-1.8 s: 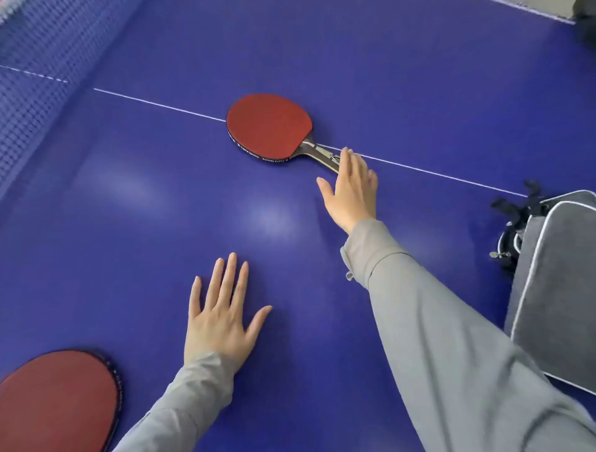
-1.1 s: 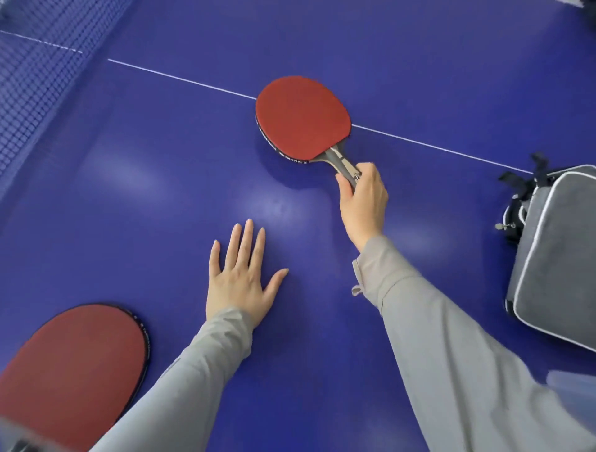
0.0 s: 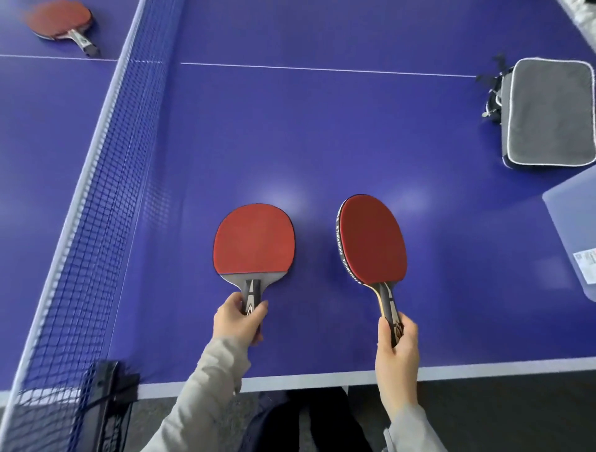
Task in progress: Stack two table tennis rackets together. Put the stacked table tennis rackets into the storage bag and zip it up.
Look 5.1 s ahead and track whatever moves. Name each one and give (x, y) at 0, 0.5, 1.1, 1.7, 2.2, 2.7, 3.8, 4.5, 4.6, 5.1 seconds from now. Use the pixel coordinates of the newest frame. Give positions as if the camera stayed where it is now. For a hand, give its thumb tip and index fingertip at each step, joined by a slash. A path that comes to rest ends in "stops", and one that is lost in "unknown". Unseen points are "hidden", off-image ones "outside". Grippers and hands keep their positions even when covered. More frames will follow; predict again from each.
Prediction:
red table tennis racket: (374, 249) (354, 254) (318, 248) (314, 247) (186, 267) (172, 276) (162, 273) stops
red table tennis racket with gray neck: (254, 248) (298, 254) (278, 260) (274, 257) (139, 292) (123, 301) (148, 311) stops
left hand: (262, 305)/(250, 312) (319, 312)/(306, 320) (317, 327)/(322, 308) (325, 296)/(305, 313) (193, 324)/(187, 340) (173, 336)/(165, 359) (266, 322)/(249, 280) (485, 304)/(462, 261) (531, 306)/(503, 262) outside
right hand: (383, 316)/(386, 312) (366, 322)/(372, 314) (313, 315)/(327, 302) (340, 326)/(357, 300) (338, 329)/(356, 296) (339, 330)/(357, 297) (353, 326)/(368, 291) (562, 348)/(577, 313) outside outside

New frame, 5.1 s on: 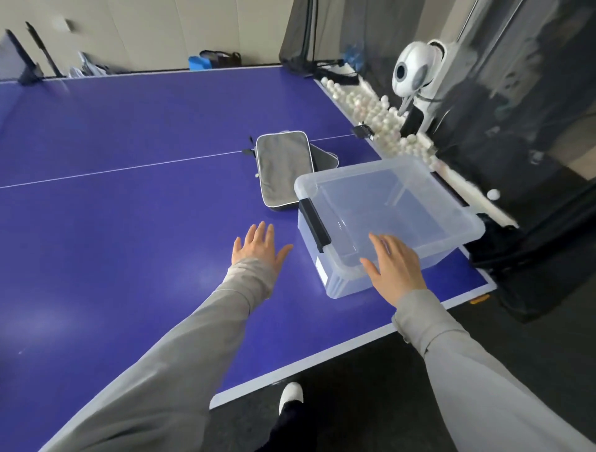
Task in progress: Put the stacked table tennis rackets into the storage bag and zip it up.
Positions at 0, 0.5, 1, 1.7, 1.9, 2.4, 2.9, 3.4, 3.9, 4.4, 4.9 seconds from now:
gray zippered racket bag: (285, 168) (285, 168) (285, 168) (288, 164) (292, 143) (244, 153) (76, 285) (46, 347) (28, 340) (49, 312) (49, 294)
left hand: (287, 244)/(267, 221) (310, 190)/(290, 184) (313, 177)/(298, 186) (312, 178)/(298, 188) (311, 176)/(298, 185) (185, 156)/(199, 164) (51, 264)/(41, 257) (35, 322)/(33, 302) outside outside outside
right hand: (365, 257)/(374, 235) (359, 199)/(364, 182) (323, 151)/(327, 145) (298, 145)/(307, 142) (302, 124)/(309, 119) (264, 124)/(269, 116) (89, 216)/(84, 202) (56, 264)/(49, 269) (108, 251)/(98, 254) (120, 279)/(113, 283) (133, 322)/(125, 324)

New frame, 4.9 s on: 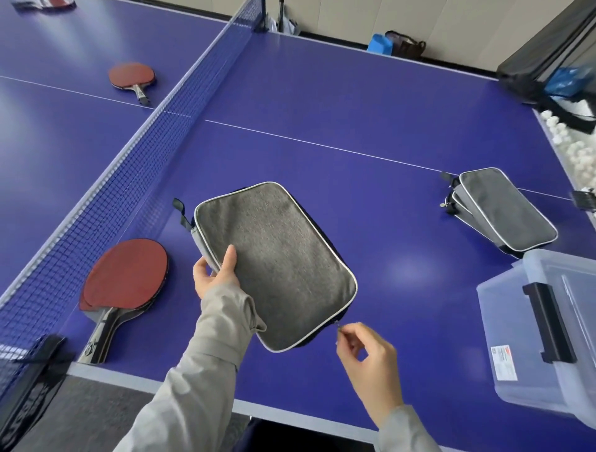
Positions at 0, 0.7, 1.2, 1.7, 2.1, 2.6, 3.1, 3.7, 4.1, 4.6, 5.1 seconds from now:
red table tennis racket: (123, 282) (123, 282) (123, 282) (123, 282) (123, 282) (123, 282) (123, 282) (135, 287) (135, 288) (169, 275) (319, 285)
red table tennis racket with gray neck: (88, 307) (88, 307) (88, 307) (88, 307) (88, 307) (88, 307) (88, 307) (86, 305) (83, 304) (144, 304) (304, 315)
gray zippered racket bag: (275, 266) (272, 277) (296, 286) (303, 282) (292, 300) (298, 308) (292, 308) stops
left hand: (228, 245)/(216, 254) (231, 260)/(227, 264) (276, 272)/(248, 253) (322, 310)/(307, 272) (218, 320)/(214, 284) (222, 314)/(217, 288) (216, 318)/(189, 296) (122, 342)/(89, 337) (115, 339)/(99, 340) (168, 331)/(155, 339) (327, 342)/(312, 339)
right hand: (341, 337)/(340, 340) (371, 301)/(367, 292) (350, 296)/(328, 286) (320, 322)/(317, 299) (375, 345)/(381, 301) (373, 360)/(366, 326) (358, 375)/(362, 342) (341, 360)/(351, 331) (337, 353)/(350, 325) (345, 352)/(358, 321) (363, 366)/(376, 333)

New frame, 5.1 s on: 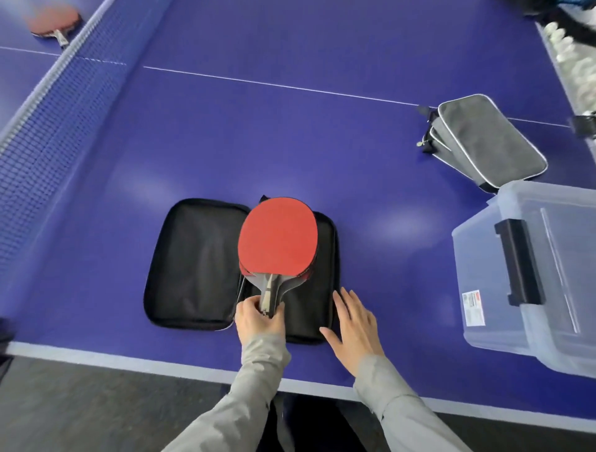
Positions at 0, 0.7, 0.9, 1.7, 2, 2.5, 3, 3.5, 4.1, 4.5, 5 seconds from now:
red table tennis racket: (277, 243) (299, 251) (298, 251) (295, 254) (295, 254) hidden hidden hidden hidden hidden hidden
red table tennis racket with gray neck: (253, 276) (270, 274) (269, 274) (267, 276) (267, 276) hidden hidden hidden hidden hidden hidden
gray zippered racket bag: (237, 270) (237, 270) (237, 270) (247, 274) (242, 267) (284, 264) (294, 275) (301, 279) (300, 277) (260, 229) (248, 216)
left hand: (280, 301)/(265, 300) (296, 305)/(280, 300) (296, 305)/(280, 302) (162, 301)/(146, 303) (147, 310)/(141, 285) (325, 313)/(324, 281) (263, 252)/(245, 249) (284, 252)/(264, 252) (278, 247)/(259, 233) (228, 215)/(204, 225) (225, 206)/(197, 221)
right hand: (322, 322)/(337, 288) (324, 323)/(338, 290) (323, 323)/(337, 290) (321, 326)/(336, 291) (322, 324)/(335, 290) (334, 248)/(326, 260) (330, 283)/(339, 285) (338, 284)/(339, 271) (343, 270)/(344, 257) (287, 307)/(303, 306) (293, 293)/(294, 301)

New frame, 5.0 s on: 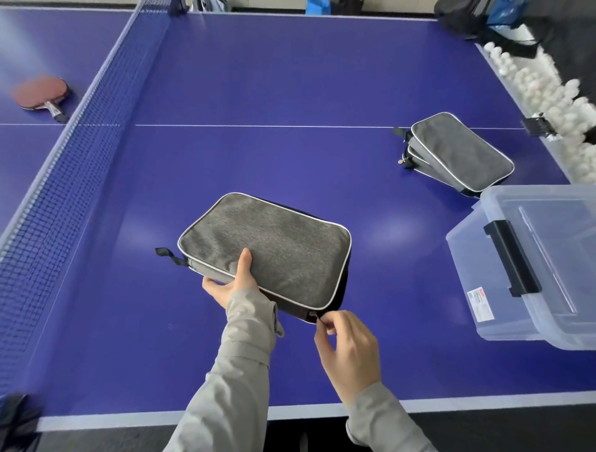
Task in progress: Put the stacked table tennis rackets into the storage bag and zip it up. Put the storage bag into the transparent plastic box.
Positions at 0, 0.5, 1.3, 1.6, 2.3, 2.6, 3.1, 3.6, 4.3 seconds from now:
gray zippered racket bag: (267, 253) (289, 251) (304, 258) (299, 274) (305, 274) (313, 274) (286, 297) (140, 302) (106, 319)
left hand: (246, 248)/(220, 265) (261, 241)/(234, 235) (282, 271)/(264, 226) (278, 286)/(270, 240) (293, 277)/(295, 225) (302, 277)/(308, 229) (283, 287)/(267, 248) (124, 281)/(114, 262) (95, 302)/(88, 297)
right hand: (324, 319)/(325, 327) (379, 275)/(385, 279) (371, 229)/(374, 229) (385, 216)/(387, 215) (357, 218)/(361, 219) (351, 230)/(355, 231) (351, 239)/(356, 219) (294, 313)/(307, 281) (265, 339)/(285, 295)

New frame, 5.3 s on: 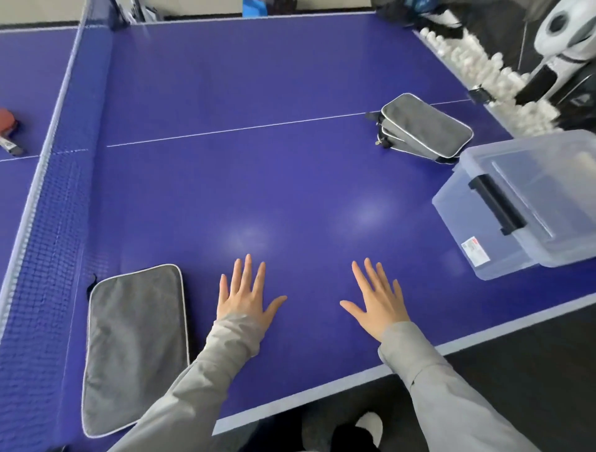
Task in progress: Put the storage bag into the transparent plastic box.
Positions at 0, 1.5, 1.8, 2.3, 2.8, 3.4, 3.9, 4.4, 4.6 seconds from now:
transparent plastic box lid: (538, 193) (538, 193) (538, 193) (538, 193) (538, 193) (541, 201) (560, 177) (512, 148) (458, 139)
left hand: (282, 293)/(259, 258) (519, 201)/(470, 183) (525, 206)/(479, 190) (532, 208)/(486, 187) (531, 207)/(487, 198) (521, 224)/(487, 213) (556, 199)/(505, 183) (507, 177)/(456, 159) (435, 169)/(390, 150)
right hand: (342, 297)/(356, 260) outside outside outside outside outside outside (590, 140)/(595, 133) (537, 131)/(543, 124)

